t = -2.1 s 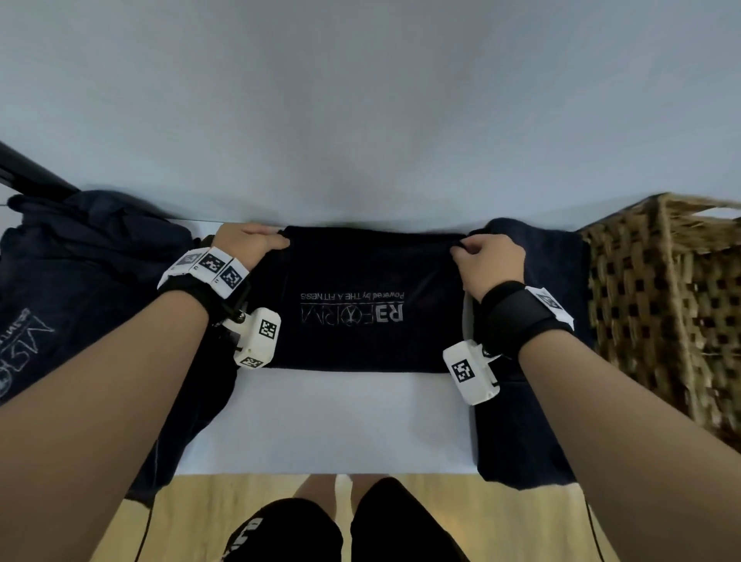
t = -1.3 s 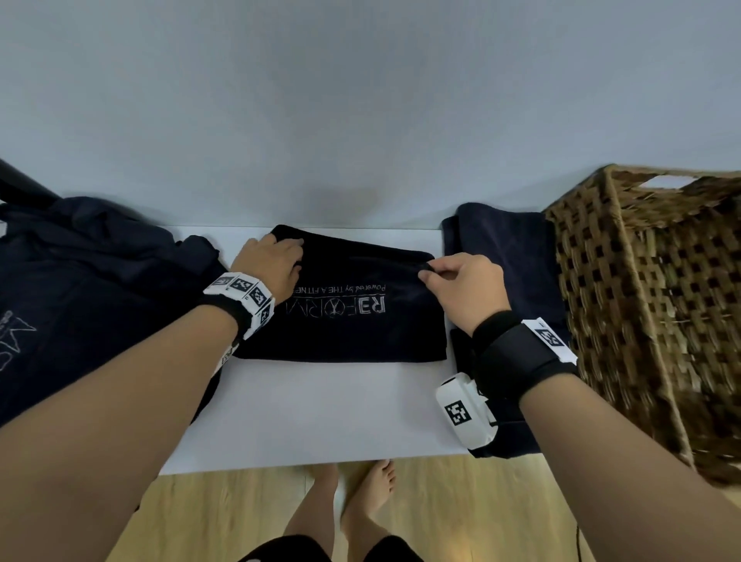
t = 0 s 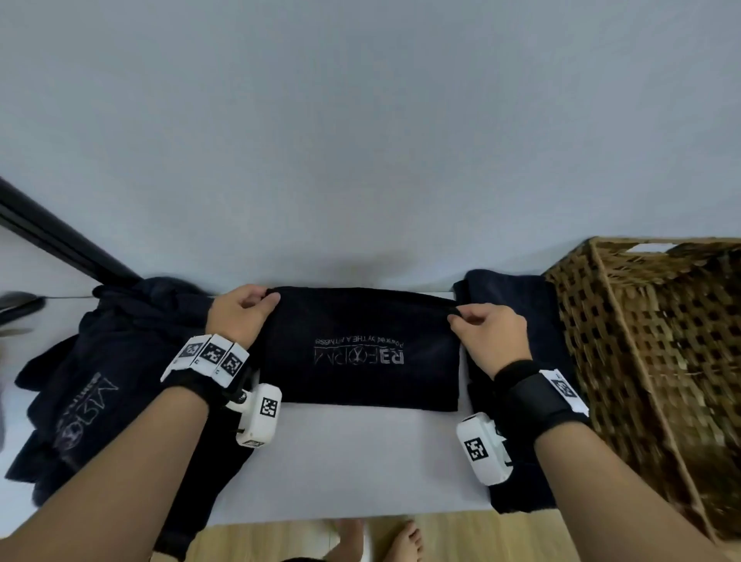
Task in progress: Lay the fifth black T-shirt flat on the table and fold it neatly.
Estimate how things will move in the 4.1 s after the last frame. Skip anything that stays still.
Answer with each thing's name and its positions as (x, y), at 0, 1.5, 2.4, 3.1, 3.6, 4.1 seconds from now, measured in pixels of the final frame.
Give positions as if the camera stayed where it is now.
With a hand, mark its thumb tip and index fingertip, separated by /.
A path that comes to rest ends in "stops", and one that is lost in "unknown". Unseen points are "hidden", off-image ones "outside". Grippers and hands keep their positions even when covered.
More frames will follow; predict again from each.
black T-shirt with white logo: (359, 348) (362, 325) (370, 411) (357, 403) (366, 403) (366, 402)
left hand: (276, 294)/(271, 293) (42, 141)/(39, 110) (226, 421)/(230, 423) (269, 387)/(272, 384) (297, 362)/(285, 382) (306, 367)/(305, 376)
right hand: (452, 315)/(452, 313) (619, 162)/(613, 148) (484, 397)/(479, 407) (427, 403)/(426, 373) (401, 422)/(402, 385) (402, 425)/(402, 386)

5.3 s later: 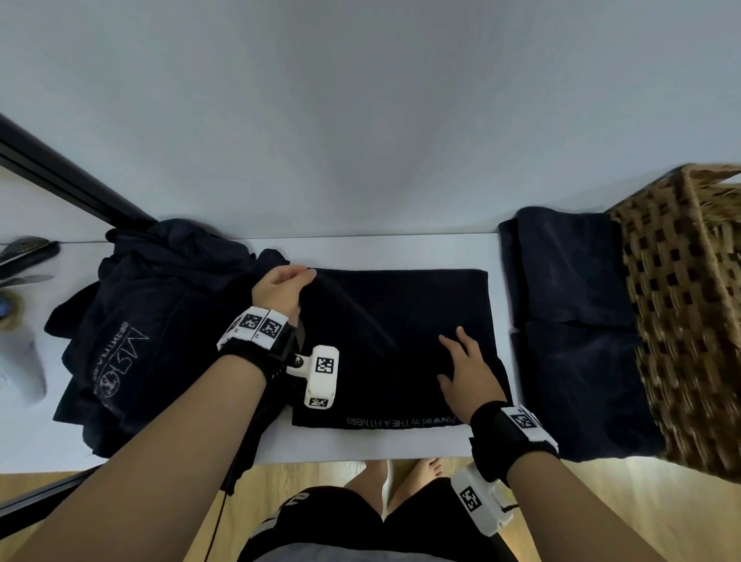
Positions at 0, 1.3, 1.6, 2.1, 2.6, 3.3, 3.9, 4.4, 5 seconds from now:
black T-shirt with white logo: (396, 348) (395, 350) (397, 340) (401, 325) (409, 327) (408, 332) (409, 335) (408, 346) (406, 361)
left hand: (317, 281)/(308, 274) (331, 380)/(319, 364) (327, 341)/(328, 341) (317, 282)/(305, 281) (333, 280)/(320, 280) (335, 349)/(314, 344) (343, 337)/(322, 302) (331, 355)/(315, 353) (458, 363)/(430, 320)
right hand: (440, 376)/(441, 335) (471, 391)/(478, 380) (481, 338)/(482, 328) (483, 285)/(491, 276) (495, 300)/(502, 279) (460, 344)/(468, 296) (456, 358)/(467, 300) (456, 375)/(489, 306) (446, 324)/(430, 344)

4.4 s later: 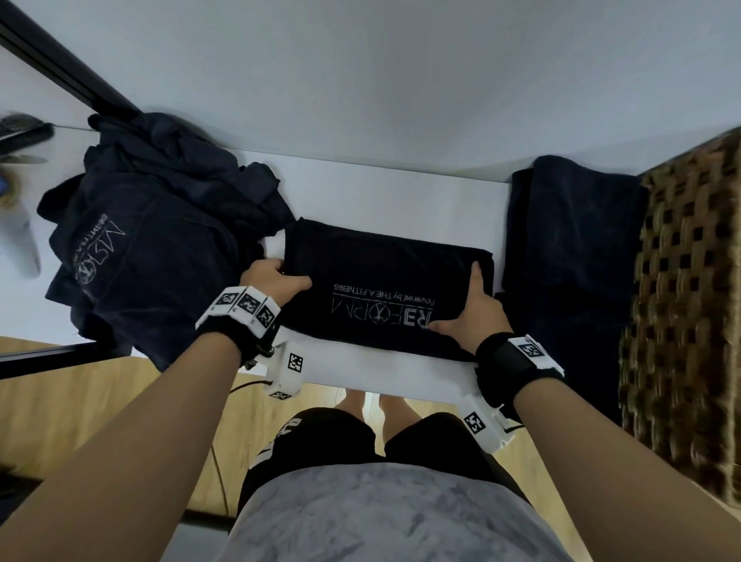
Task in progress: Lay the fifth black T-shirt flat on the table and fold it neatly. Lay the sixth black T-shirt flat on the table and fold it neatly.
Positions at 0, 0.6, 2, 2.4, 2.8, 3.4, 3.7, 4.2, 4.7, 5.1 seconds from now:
black T-shirt with white logo: (388, 287) (382, 303) (612, 202) (607, 206) (592, 223) stops
black T-shirt with white logo: (156, 257) (156, 257) (156, 257) (156, 257) (156, 257) (156, 257) (175, 258) (145, 277) (92, 369) hidden
left hand: (307, 282)/(293, 278) (430, 311)/(411, 263) (569, 180)/(531, 185) (572, 191)/(530, 192) (462, 209)/(448, 218) (184, 270)/(173, 270) (158, 256)/(132, 224) (102, 237)/(72, 227) unknown
right hand: (429, 324)/(480, 261) (426, 270)/(407, 287) (652, 209)/(694, 187) (612, 234)/(619, 202) (555, 222)/(546, 201) (261, 278)/(254, 273) (241, 287)/(237, 282) (156, 251)/(147, 220) unknown

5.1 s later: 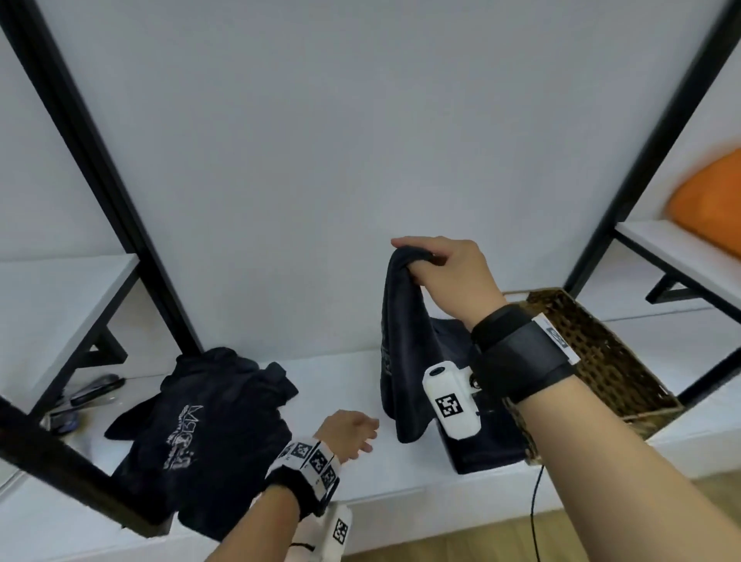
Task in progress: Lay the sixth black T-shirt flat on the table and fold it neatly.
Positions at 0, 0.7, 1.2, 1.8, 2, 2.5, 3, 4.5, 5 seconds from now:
black T-shirt with white logo: (408, 348) (405, 402) (369, 404) (373, 346) (377, 345) (400, 377) (393, 435) (362, 419) (363, 421)
left hand: (375, 419)/(377, 433) (335, 376)/(332, 379) (309, 318)/(309, 324) (299, 288)/(304, 248) (316, 290)/(326, 261) (338, 320)/(330, 278) (336, 367)/(333, 328) (310, 415)/(303, 390) (347, 462)/(335, 412)
right hand: (414, 264)/(391, 241) (485, 335)/(466, 330) (454, 345)/(451, 336) (449, 302)/(439, 301) (445, 310)/(442, 307) (472, 314)/(475, 306) (465, 382)/(463, 370) (390, 415)/(392, 394) (378, 451)/(385, 400)

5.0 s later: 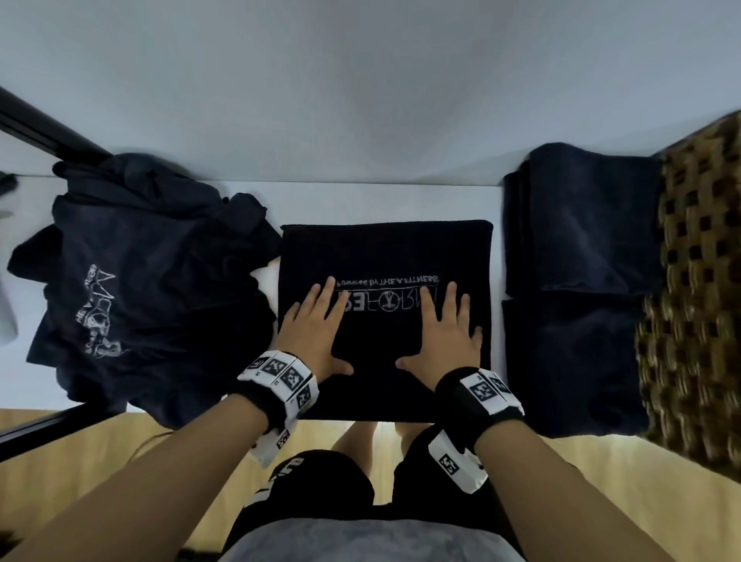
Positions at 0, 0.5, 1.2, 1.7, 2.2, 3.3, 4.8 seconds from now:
black T-shirt with white logo: (384, 319) (382, 296) (385, 296) (382, 315) (379, 330) (381, 310) (382, 330)
left hand: (352, 367)/(344, 289) (347, 323)/(344, 238) (344, 315)/(341, 235) (288, 418)/(280, 440) (294, 416)/(290, 430) (261, 330)/(273, 336) (255, 429)/(266, 395)
right hand: (399, 362)/(427, 286) (396, 320)/(426, 241) (446, 457)/(451, 468) (452, 425)/(457, 442) (457, 435)/(462, 450) (454, 356)/(455, 342) (501, 406)/(484, 388)

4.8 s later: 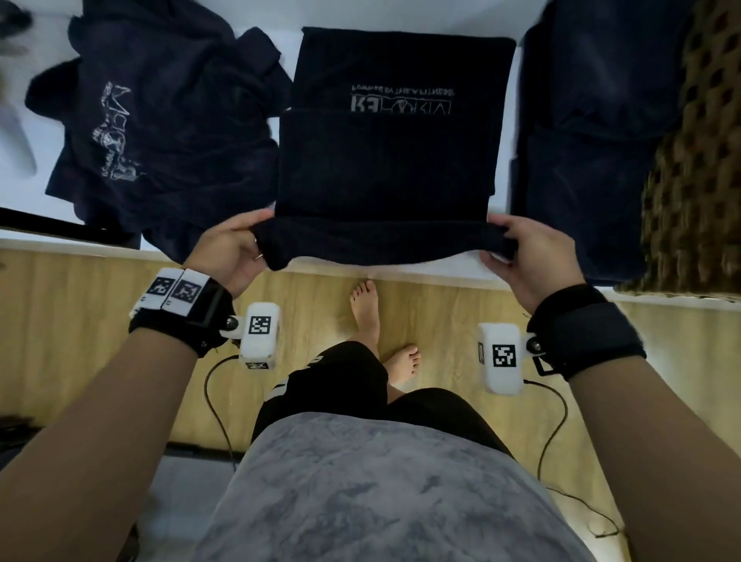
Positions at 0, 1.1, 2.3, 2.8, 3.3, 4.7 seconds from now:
black T-shirt with white logo: (391, 156) (393, 121) (386, 96) outside outside (390, 128)
left hand: (264, 252)/(276, 216) (300, 37)/(297, 37) (281, 7)/(276, 51) outside unknown
right hand: (503, 237)/(488, 219) (495, 47)/(505, 55) (532, 8)/(533, 24) outside unknown

